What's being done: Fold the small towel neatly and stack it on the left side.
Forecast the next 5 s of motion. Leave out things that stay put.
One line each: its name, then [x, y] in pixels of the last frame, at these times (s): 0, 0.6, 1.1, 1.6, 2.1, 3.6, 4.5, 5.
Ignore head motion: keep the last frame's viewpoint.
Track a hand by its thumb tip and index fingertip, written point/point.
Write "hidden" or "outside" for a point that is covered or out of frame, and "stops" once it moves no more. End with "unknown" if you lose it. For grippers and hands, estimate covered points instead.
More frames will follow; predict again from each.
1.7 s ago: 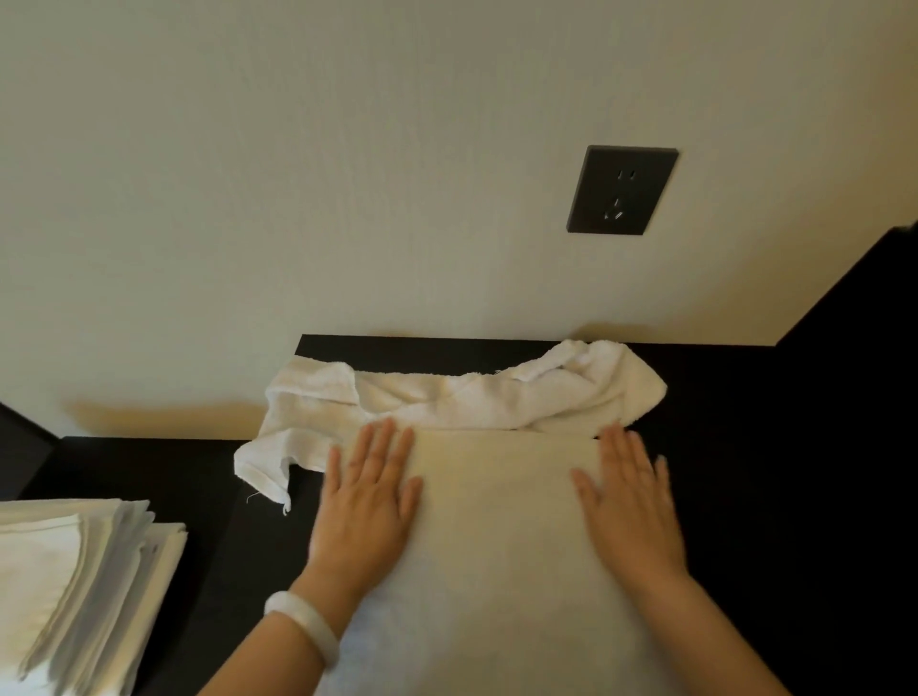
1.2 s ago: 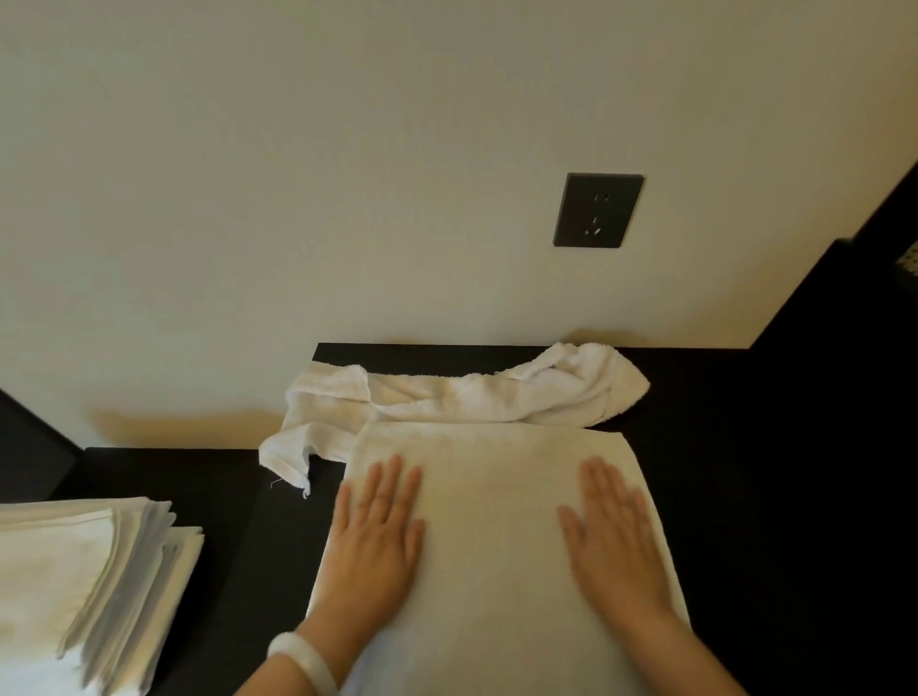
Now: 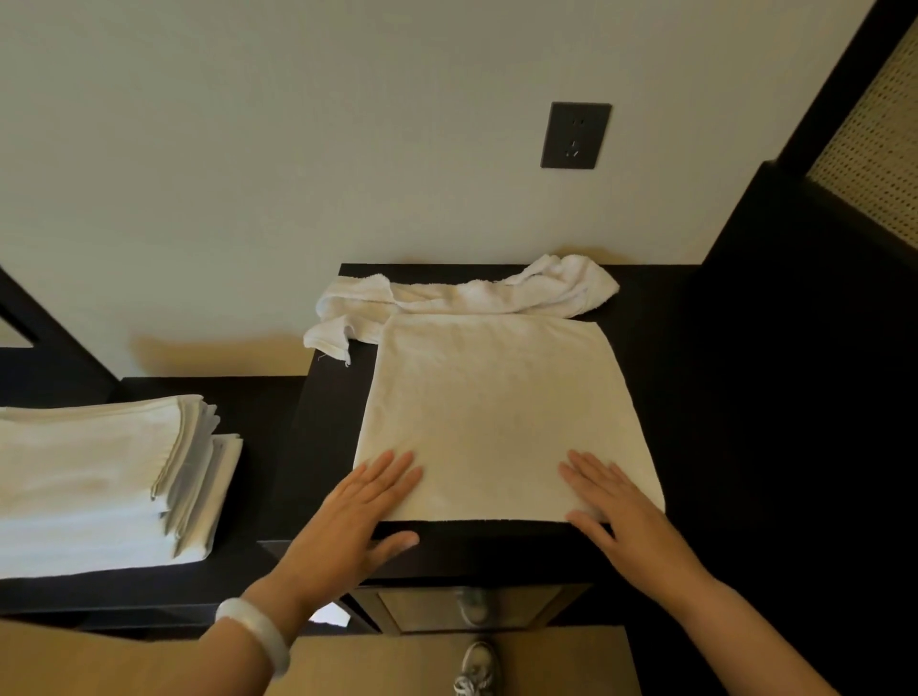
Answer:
small white towel: [502, 409] [502, 415] [502, 410] [500, 389] [500, 379] [500, 373] [500, 359] [502, 354]
left hand: [418, 534]/[420, 464] [387, 549]/[398, 493] [372, 429]/[382, 428] [398, 319]/[402, 338] [395, 305]/[397, 325] [512, 370]/[515, 355] [515, 373]/[521, 342] [520, 374]/[519, 347]
right hand: [567, 513]/[559, 459] [600, 553]/[585, 510] [619, 440]/[610, 438] [585, 328]/[580, 333] [582, 313]/[579, 322] [556, 359]/[573, 332] [612, 414]/[626, 409] [614, 365]/[619, 351]

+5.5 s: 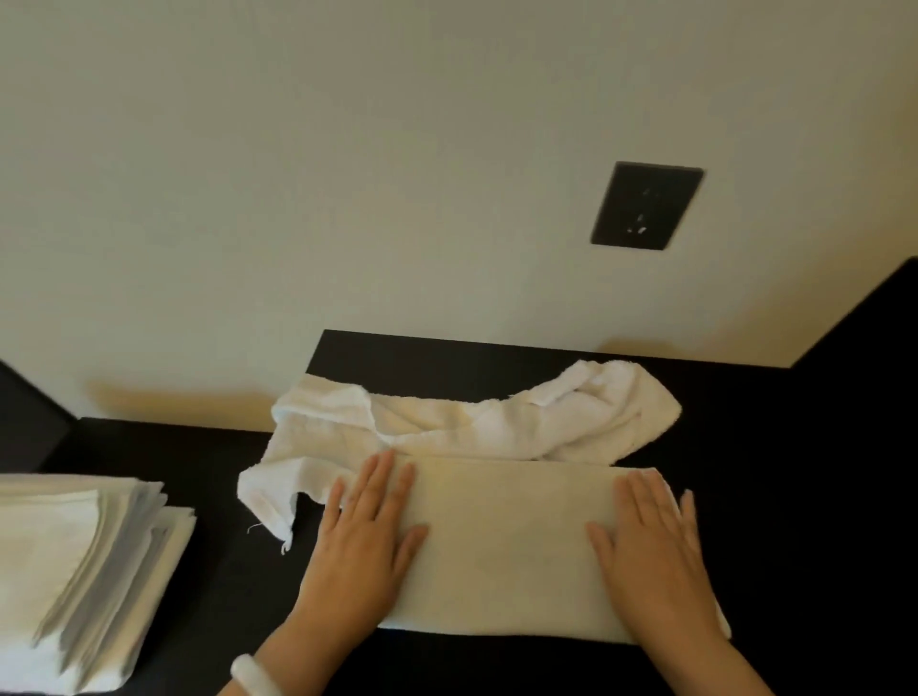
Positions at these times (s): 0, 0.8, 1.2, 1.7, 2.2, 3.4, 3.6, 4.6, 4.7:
small white towel: [514, 545] [516, 547] [517, 548] [514, 541] [514, 541] [502, 534] [503, 537] [350, 501] [312, 498]
left hand: [424, 519]/[405, 459] [360, 564]/[342, 553] [347, 576]/[334, 555] [437, 533]/[424, 482] [378, 611]/[369, 571] [402, 579]/[403, 573] [344, 557]/[346, 550] [118, 508]/[155, 497] [63, 510]/[99, 502]
right hand: [591, 509]/[617, 458] [361, 509]/[357, 455] [364, 502]/[358, 458] [527, 528]/[532, 463] [637, 578]/[637, 529] [685, 600]/[671, 592] [661, 550]/[660, 558] [506, 426]/[496, 411] [459, 417]/[454, 401]

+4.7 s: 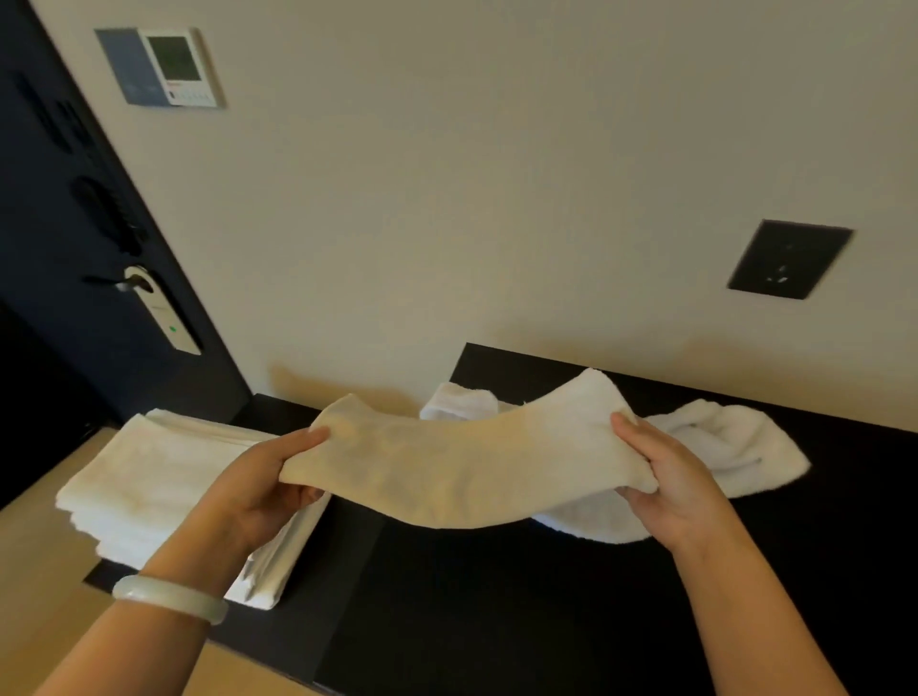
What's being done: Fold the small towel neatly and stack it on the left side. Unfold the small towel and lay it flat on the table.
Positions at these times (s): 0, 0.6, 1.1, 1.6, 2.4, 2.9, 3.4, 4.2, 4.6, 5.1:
small white towel: [468, 468] [244, 463] [199, 471] [217, 484] [234, 475] stops
small white towel: [688, 448] [688, 448] [688, 448] [688, 448] [688, 448] [688, 448] [688, 448] [655, 500] [655, 504] [688, 425]
left hand: [330, 431]/[342, 433] [90, 415]/[106, 419] [60, 428]/[72, 431] [87, 438]/[94, 434] [134, 485]/[151, 442] [285, 456]/[307, 440] [521, 493]/[521, 437] [548, 404]/[581, 381] [548, 409]/[549, 406] [588, 380]/[586, 378]
right hand: [609, 414]/[599, 404] [269, 415]/[287, 414] [218, 470]/[226, 467] [249, 463]/[249, 457] [209, 500]/[247, 452] [387, 467]/[413, 433] [609, 495]/[634, 456] [814, 469]/[786, 422] [756, 473]/[761, 468] [808, 405]/[854, 426]

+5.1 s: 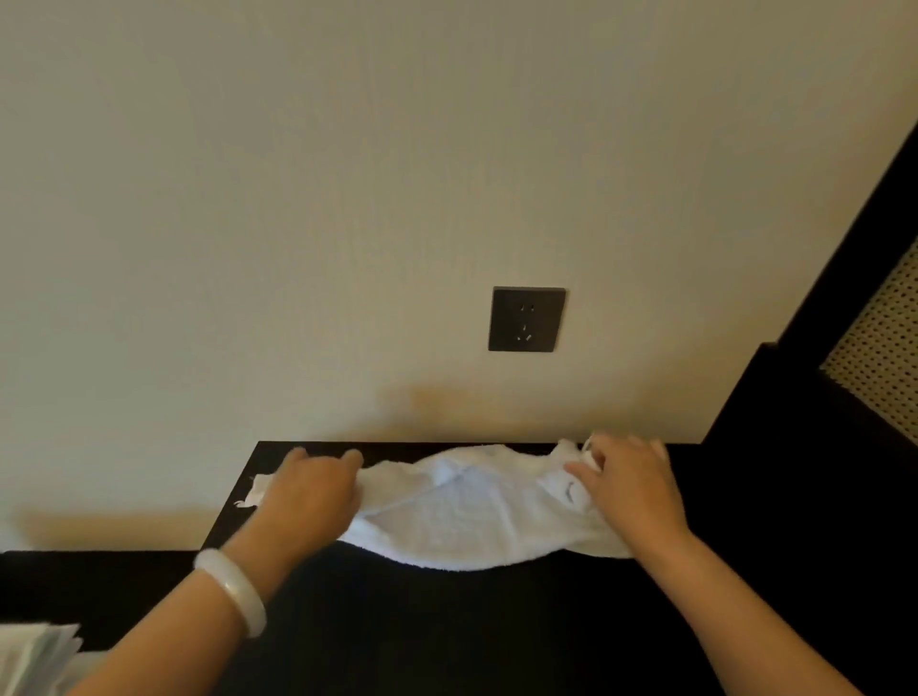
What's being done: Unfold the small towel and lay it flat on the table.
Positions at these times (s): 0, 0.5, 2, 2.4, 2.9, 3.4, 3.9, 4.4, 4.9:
small white towel: [462, 507] [472, 509] [479, 565] [495, 578] [485, 594] [490, 457] [461, 447] [473, 422] [469, 550]
left hand: [357, 478]/[357, 475] [456, 658]/[423, 651] [430, 511]/[430, 507] [397, 438]/[424, 428] [320, 511]/[340, 504] [255, 301]/[256, 302] [192, 309]/[210, 303] [252, 259]/[253, 251] [283, 676]/[286, 677]
right hand: [565, 458]/[599, 474] [510, 597]/[512, 568] [591, 573]/[584, 583] [652, 543]/[642, 536] [640, 590]/[644, 589] [675, 387]/[691, 380] [683, 347]/[680, 324] [687, 303]/[692, 296] [626, 678]/[631, 680]

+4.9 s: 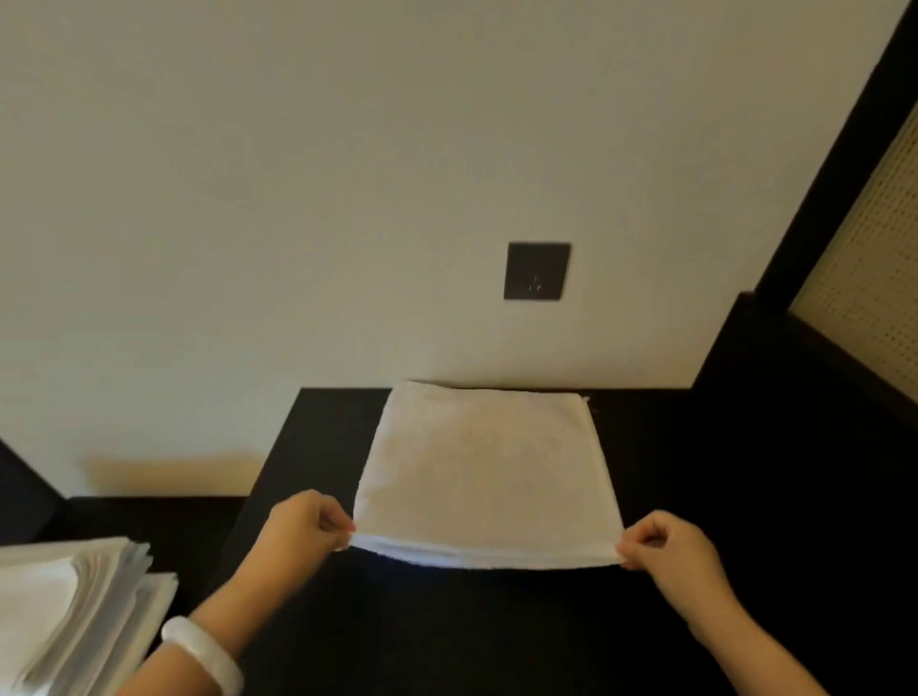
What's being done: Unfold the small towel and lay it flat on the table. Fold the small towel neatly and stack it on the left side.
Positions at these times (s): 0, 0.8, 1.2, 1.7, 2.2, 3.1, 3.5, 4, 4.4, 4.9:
small white towel: [488, 474] [492, 495] [494, 500] [492, 518] stops
left hand: [348, 539]/[353, 536] [429, 582]/[434, 578] [421, 595]/[426, 593] [435, 570]/[425, 508] [425, 503]/[412, 474] [423, 423]/[402, 398] [440, 452]/[430, 419] [406, 502]/[391, 463] [447, 564]/[441, 523] [466, 597]/[462, 546]
right hand: [620, 546]/[624, 545] [536, 588]/[533, 591] [538, 593]/[540, 602] [512, 564]/[534, 506] [524, 477]/[545, 446] [553, 422]/[572, 398] [533, 444]/[553, 416] [558, 488]/[587, 456] [515, 549]/[529, 502] [496, 584]/[508, 528]

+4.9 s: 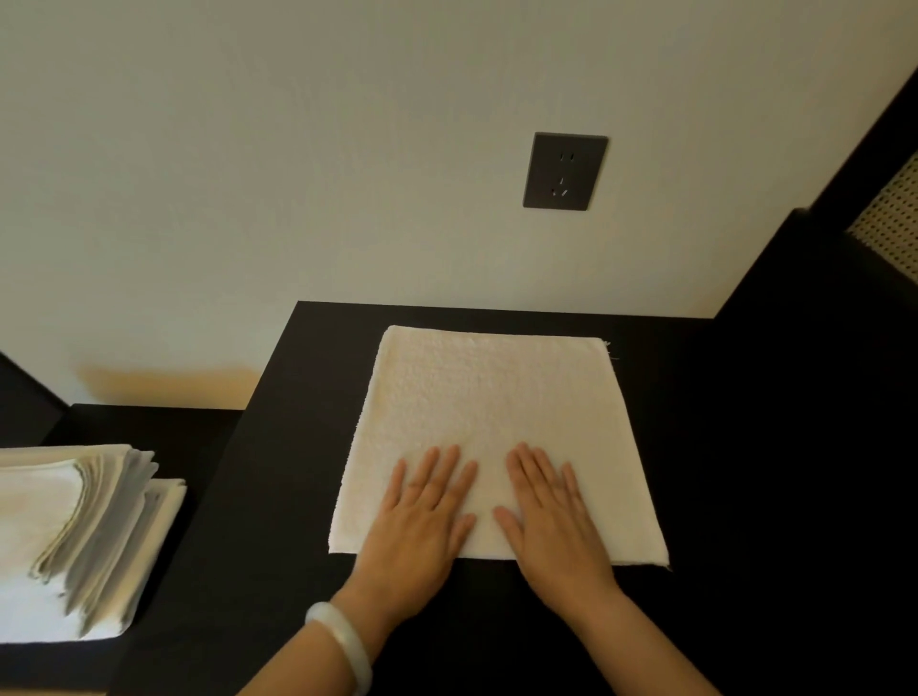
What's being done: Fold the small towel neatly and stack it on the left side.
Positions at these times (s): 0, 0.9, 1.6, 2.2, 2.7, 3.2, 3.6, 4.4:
small white towel: [496, 438] [494, 451] [494, 478] [493, 457] [491, 466] [473, 459] [473, 458] [494, 452]
left hand: [469, 514]/[466, 466] [374, 532]/[381, 521] [366, 419]/[366, 438] [363, 380]/[364, 397] [486, 402]/[488, 376] [599, 449]/[613, 410] [600, 451]/[613, 411] [465, 428]/[460, 387]
right hand: [501, 503]/[513, 451] [629, 553]/[617, 542] [612, 434]/[607, 438] [605, 385]/[611, 388] [603, 396]/[619, 394] [628, 437]/[642, 441] [618, 452]/[634, 445] [575, 415]/[595, 384]

